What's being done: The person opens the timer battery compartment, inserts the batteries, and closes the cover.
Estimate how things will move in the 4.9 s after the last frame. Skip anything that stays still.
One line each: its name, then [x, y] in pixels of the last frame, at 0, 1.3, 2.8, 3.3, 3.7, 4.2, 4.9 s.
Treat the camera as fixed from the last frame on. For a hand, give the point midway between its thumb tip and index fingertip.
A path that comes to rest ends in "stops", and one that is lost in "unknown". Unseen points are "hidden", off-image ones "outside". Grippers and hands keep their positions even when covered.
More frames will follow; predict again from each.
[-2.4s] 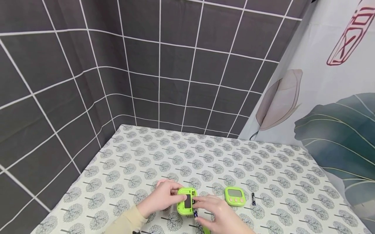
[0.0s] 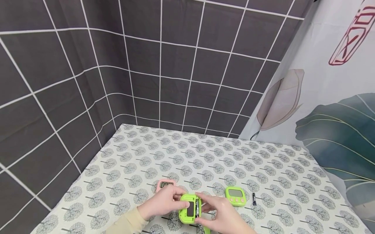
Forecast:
green battery cover: [207, 230] [207, 230] [206, 228] [205, 226] [206, 225] [205, 222] [205, 211]
right hand: [196, 208] [198, 206] [199, 233] [202, 233] [205, 233] [204, 227] [204, 209]

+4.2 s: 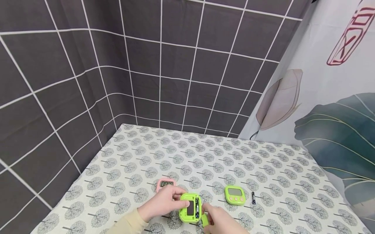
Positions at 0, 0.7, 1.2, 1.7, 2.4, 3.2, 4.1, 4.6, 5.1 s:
green digital timer: [190, 208] [190, 208] [191, 208] [192, 211] [192, 213] [194, 213] [197, 205] stops
green battery cover: [205, 220] [204, 210] [202, 207] [200, 211] [200, 213] [201, 212] hidden hidden hidden
left hand: [193, 205] [192, 205] [193, 205] [195, 208] [196, 211] [197, 211] [197, 206] [196, 201] [200, 206]
right hand: [203, 225] [203, 207] [202, 204] [200, 206] [200, 215] stops

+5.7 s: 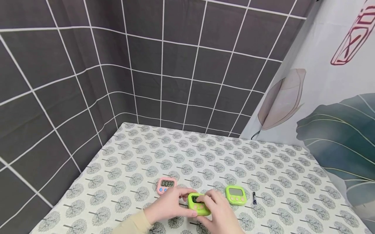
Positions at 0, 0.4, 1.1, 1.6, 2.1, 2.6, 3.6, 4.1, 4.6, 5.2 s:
green digital timer: [199, 204] [200, 204] [200, 204] [201, 201] [200, 198] [199, 195] [198, 194] [198, 194] [196, 191] [196, 191]
left hand: [201, 205] [200, 204] [200, 203] [200, 203] [199, 199] [198, 197] [198, 199] [197, 196] [202, 191] [220, 198]
right hand: [197, 211] [199, 204] [203, 206] [204, 205] [204, 200] [203, 198] [205, 200] [206, 197] [213, 194] [239, 198]

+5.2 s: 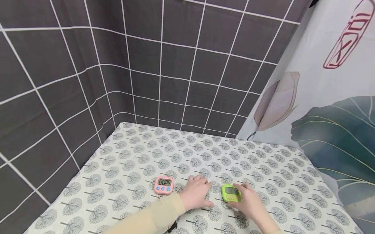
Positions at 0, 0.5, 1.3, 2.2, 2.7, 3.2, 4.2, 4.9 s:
green digital timer: [231, 194] [231, 194] [231, 194] [230, 193] [229, 192] [225, 192] [218, 193] [217, 198]
left hand: [216, 197] [225, 196] [229, 194] [229, 194] [228, 191] [225, 189] [217, 190] [216, 192]
right hand: [234, 196] [238, 196] [238, 195] [237, 195] [236, 194] [233, 195] [229, 191] [224, 194]

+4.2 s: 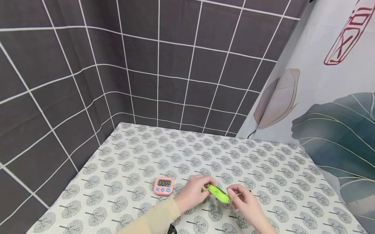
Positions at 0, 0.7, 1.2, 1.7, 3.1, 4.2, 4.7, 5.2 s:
green digital timer: [219, 194] [218, 199] [217, 199] [216, 196] [215, 199] [215, 200] stops
right hand: [230, 191] [225, 195] [224, 195] [225, 193] [222, 196] [223, 198] [224, 200] [224, 202]

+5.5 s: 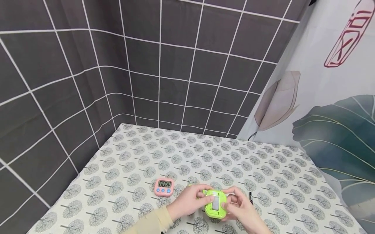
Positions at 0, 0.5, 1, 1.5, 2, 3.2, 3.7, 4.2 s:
green digital timer: [216, 203] [213, 202] [213, 205] [214, 206] [212, 204] [209, 200] stops
green battery cover: [223, 204] [220, 204] [220, 207] [221, 208] [221, 207] [223, 221] [223, 225] [225, 227]
right hand: [224, 202] [221, 199] [220, 203] [221, 204] [220, 202] [223, 215] [222, 225] [224, 221]

